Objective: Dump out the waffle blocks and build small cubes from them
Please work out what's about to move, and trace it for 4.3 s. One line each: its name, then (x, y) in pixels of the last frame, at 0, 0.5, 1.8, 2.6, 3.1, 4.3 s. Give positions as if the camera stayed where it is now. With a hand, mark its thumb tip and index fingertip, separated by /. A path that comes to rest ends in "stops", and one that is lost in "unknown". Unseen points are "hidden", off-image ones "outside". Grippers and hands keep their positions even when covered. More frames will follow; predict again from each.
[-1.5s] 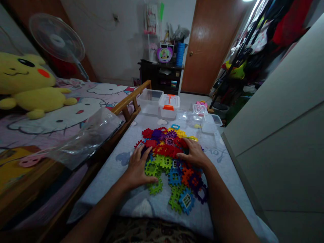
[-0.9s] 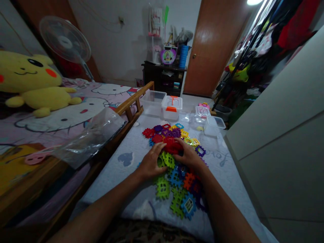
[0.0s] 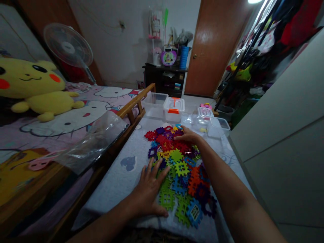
pile of colorful waffle blocks: (180, 169) (179, 167) (172, 155) (173, 156) (172, 158) (176, 160)
left hand: (166, 218)/(169, 168) (168, 174)/(171, 151) (192, 187)/(199, 161) (163, 143)/(162, 131) (161, 165)/(155, 140) (163, 128)/(160, 125)
right hand: (174, 139)/(179, 127) (175, 149)/(171, 139) (196, 174)/(198, 154) (176, 131)/(178, 129) (165, 137)/(171, 133) (203, 140)/(202, 138)

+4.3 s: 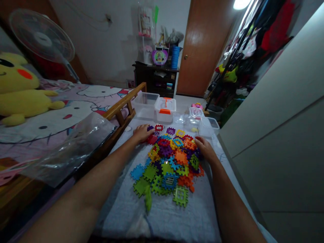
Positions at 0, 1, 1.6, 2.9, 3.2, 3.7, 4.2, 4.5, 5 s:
pile of colorful waffle blocks: (169, 162) (165, 168) (168, 172) (170, 173) (167, 174) (164, 173) stops
left hand: (155, 129)/(152, 126) (142, 209)/(147, 162) (149, 190)/(148, 155) (157, 162)/(161, 155) (147, 155)/(146, 147) (142, 155)/(143, 150) stops
right hand: (195, 140)/(193, 139) (172, 127)/(172, 127) (163, 130)/(163, 133) (206, 147)/(204, 145) (200, 154)/(200, 148) (203, 156)/(202, 146) (197, 159)/(194, 149) (198, 155)/(196, 151) (207, 151)/(207, 149)

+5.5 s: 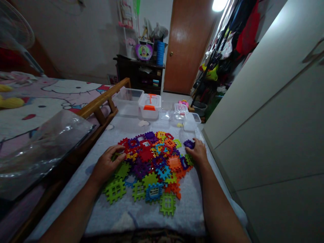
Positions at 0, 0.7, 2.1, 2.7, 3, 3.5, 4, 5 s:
dark purple waffle block: (189, 144) (197, 140) stops
left hand: (126, 154)/(125, 150) (127, 155)/(126, 150) (126, 153)/(124, 148) (149, 138)/(152, 134) (151, 139)/(153, 135) (147, 137)/(152, 131) (148, 144)/(151, 140) (127, 142)/(128, 139)
right hand: (187, 147)/(192, 139) (193, 142)/(202, 137) (196, 140)/(203, 137) (177, 145)/(175, 142) (177, 147)/(173, 143) (175, 147)/(174, 141) (180, 145)/(177, 141) (150, 136)/(146, 133)

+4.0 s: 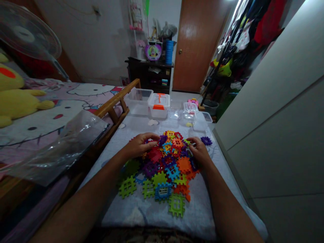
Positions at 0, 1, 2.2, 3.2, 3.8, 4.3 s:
left hand: (157, 143)/(159, 139) (137, 141)/(138, 137) (139, 143)/(139, 139) stops
right hand: (189, 145)/(186, 141) (159, 135)/(155, 132) (189, 145)/(186, 141) (194, 145)/(190, 140) (201, 158)/(195, 156) (190, 148)/(186, 140)

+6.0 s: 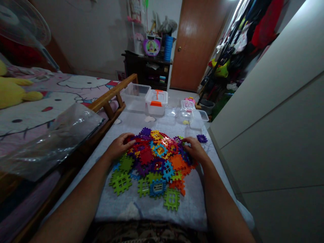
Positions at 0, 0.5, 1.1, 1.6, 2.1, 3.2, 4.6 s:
purple window waffle block: hidden (180, 140) (188, 136) (190, 137) (191, 138) (203, 137) (190, 136)
right hand: (185, 146)/(181, 143) (183, 144)/(177, 136) (189, 137)/(188, 139) (195, 138)/(191, 140) (189, 139)/(195, 137) (201, 139)/(208, 136) (198, 139)/(205, 133)

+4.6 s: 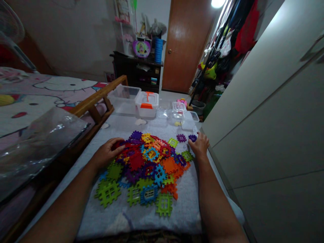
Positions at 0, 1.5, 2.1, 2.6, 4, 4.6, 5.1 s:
purple window waffle block: hidden hidden (173, 145) (173, 145) (182, 137) (182, 137) hidden
right hand: (190, 140)/(197, 133) (170, 148)/(168, 146) (172, 146)/(172, 141) (176, 146)/(175, 142) (180, 139)/(186, 139) (179, 139)/(186, 138) (172, 142)/(172, 138)

